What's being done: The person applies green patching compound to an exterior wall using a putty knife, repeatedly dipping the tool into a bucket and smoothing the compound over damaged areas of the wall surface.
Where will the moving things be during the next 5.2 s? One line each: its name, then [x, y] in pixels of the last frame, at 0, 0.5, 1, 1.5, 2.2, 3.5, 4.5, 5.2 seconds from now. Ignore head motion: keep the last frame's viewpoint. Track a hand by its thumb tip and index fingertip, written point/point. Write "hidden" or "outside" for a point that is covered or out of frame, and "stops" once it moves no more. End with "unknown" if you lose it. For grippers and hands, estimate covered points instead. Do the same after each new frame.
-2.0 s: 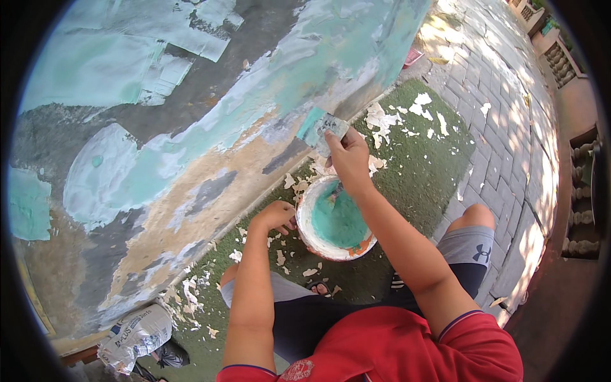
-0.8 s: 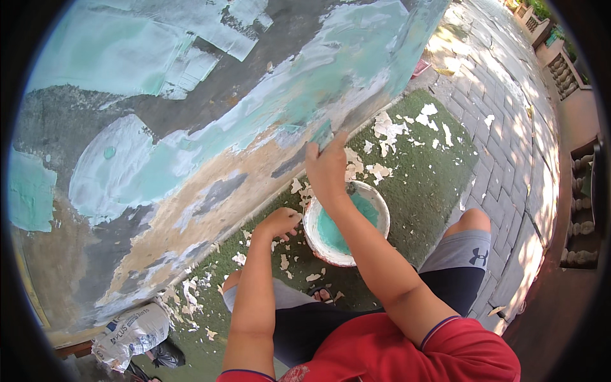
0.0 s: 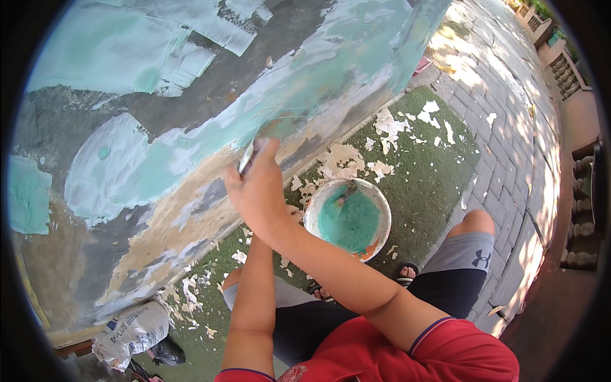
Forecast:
wide putty knife with green compound: [249, 156] [236, 154] [285, 129] [294, 143] [248, 169] [274, 171] [258, 150] [282, 154]
right hand: [240, 165]/[261, 147] [235, 157]/[257, 137] [280, 133]/[296, 119] [282, 153]/[298, 141] [245, 179]/[258, 164] [258, 191]/[278, 163] [253, 163]/[271, 150] [279, 163]/[291, 155]

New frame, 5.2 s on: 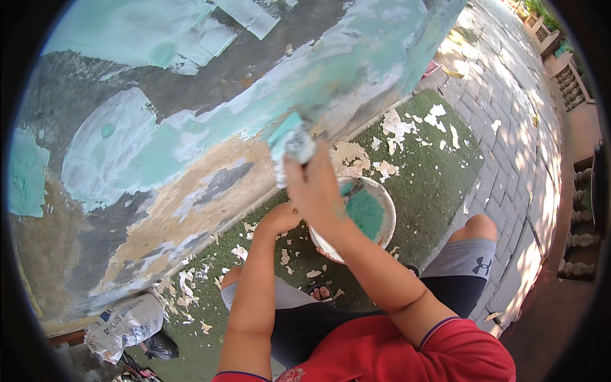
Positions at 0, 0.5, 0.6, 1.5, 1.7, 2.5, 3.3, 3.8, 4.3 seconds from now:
wide putty knife with green compound: [295, 145] [298, 136] [294, 128] [351, 98] [327, 145] [298, 148] [310, 121] [360, 119] [373, 85]
left hand: [310, 206]/[305, 202] [309, 205]/[299, 210] [308, 205]/[299, 210] [308, 204]/[300, 210] [311, 202]/[304, 208] [314, 206]/[307, 206] [309, 207]/[301, 207] [304, 211]/[291, 204] [318, 268]/[286, 235]
right hand: [292, 154]/[304, 147] [297, 128]/[297, 135] [296, 116]/[297, 125] [356, 90]/[356, 103] [325, 131]/[327, 140] [301, 139]/[301, 147] [316, 120]/[317, 127] [370, 114]/[366, 120] [372, 74]/[371, 77]

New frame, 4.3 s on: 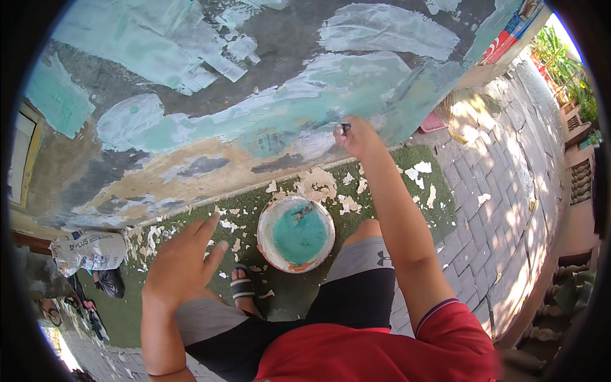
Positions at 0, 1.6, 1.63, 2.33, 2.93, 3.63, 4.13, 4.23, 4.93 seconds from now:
wide putty knife with green compound: [342, 127] [343, 141] [348, 135] [292, 236] [289, 248] [301, 234] [316, 222] [326, 201] [364, 96]
left hand: [222, 246]/[213, 217] [222, 212]/[214, 203] [221, 212]/[214, 203] [215, 202]/[207, 189] [212, 209]/[205, 195] [217, 204]/[211, 189] [219, 194]/[213, 182] [219, 194]/[213, 182] [227, 197]/[221, 183]
right hand: [343, 117]/[343, 119] [346, 129]/[347, 130] [348, 125]/[350, 126] [299, 237]/[299, 233] [298, 249]/[295, 247] [303, 232]/[312, 230] [326, 218]/[322, 217] [339, 199]/[334, 197] [366, 85]/[364, 91]

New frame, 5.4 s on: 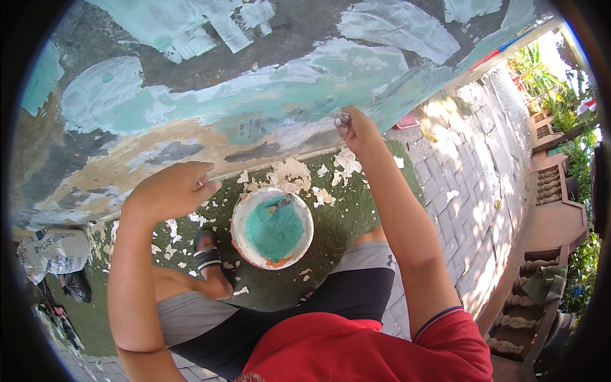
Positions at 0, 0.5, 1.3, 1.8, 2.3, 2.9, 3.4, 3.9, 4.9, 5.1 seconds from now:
wide putty knife with green compound: [341, 117] [365, 117] [346, 137] [366, 113] [363, 91] [290, 189] [267, 239] [274, 221] [267, 229] [269, 237]
left hand: [216, 184]/[203, 180] [211, 189]/[203, 174] [214, 187]/[203, 183] [207, 196]/[195, 192] [207, 198]/[194, 194] [203, 198]/[192, 182] [204, 203]/[192, 186] stops
right hand: [345, 106]/[347, 112] [365, 105]/[365, 109] [347, 123]/[345, 126] [367, 101]/[364, 106] [371, 89]/[372, 94] [299, 193]/[302, 188] [276, 240]/[271, 237] [280, 232]/[277, 229] [274, 233]/[270, 230] [275, 236]/[271, 234]

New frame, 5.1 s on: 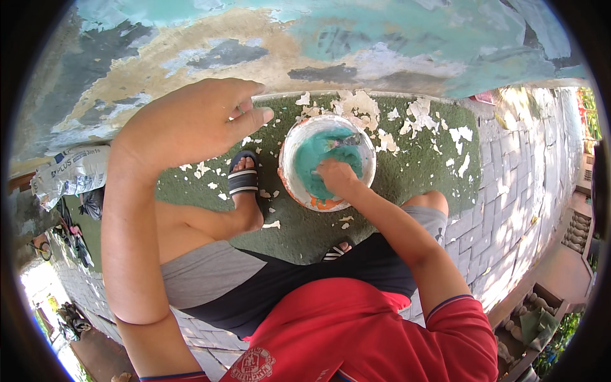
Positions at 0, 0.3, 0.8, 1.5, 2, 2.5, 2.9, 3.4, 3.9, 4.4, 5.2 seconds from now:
wide putty knife with green compound: [317, 172] [315, 171] [324, 170] [333, 172] [389, 133] [440, 59] [428, 91] [430, 86] [439, 80] [416, 64] [417, 81]
left hand: [263, 118]/[248, 95] [266, 115]/[250, 93] [275, 110]/[260, 88] [294, 101]/[279, 79] [282, 97]/[268, 75] [289, 108]/[278, 86] [289, 103]/[272, 91] [285, 104]/[271, 89] [277, 112]/[261, 97] [275, 117]/[271, 90] [276, 119]/[272, 93]
right hand: [324, 172]/[320, 169] [323, 172]/[320, 167] [328, 171]/[327, 166] [333, 173]/[341, 171] [401, 135]/[394, 134] [449, 53]/[446, 57] [436, 78]/[433, 77] [438, 75]/[434, 73] [444, 77]/[439, 74] [413, 66]/[428, 70] [404, 83]/[423, 86]

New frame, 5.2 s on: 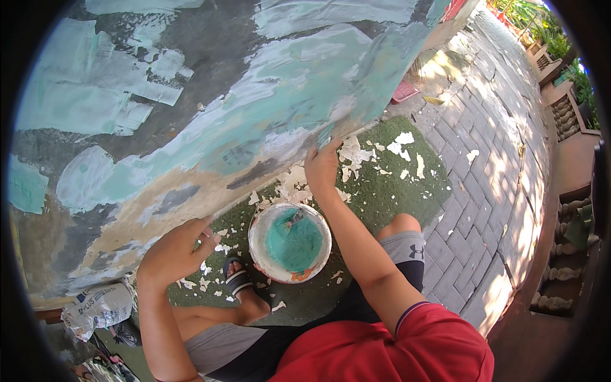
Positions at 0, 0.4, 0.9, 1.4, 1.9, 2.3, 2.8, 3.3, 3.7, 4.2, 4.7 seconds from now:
wide putty knife with green compound: [323, 138] [266, 148] [313, 123] [347, 107] [353, 107] [353, 112] [352, 121] [348, 126] [318, 129] [316, 113] [337, 112]
left hand: [216, 241]/[210, 221] [218, 244]/[211, 224] [217, 247]/[211, 225] [221, 247]/[213, 225] [224, 245]/[218, 226] [222, 247]/[216, 227] [220, 250]/[214, 229] [219, 253]/[213, 233] stops
right hand: [312, 147]/[330, 137] [261, 159]/[279, 146] [304, 131]/[320, 122] [330, 116]/[347, 106] [339, 117]/[359, 104] [336, 119]/[363, 103] [338, 126]/[360, 114] [332, 130]/[356, 118] [310, 139]/[337, 118] [307, 126]/[337, 102] [322, 126]/[344, 107]

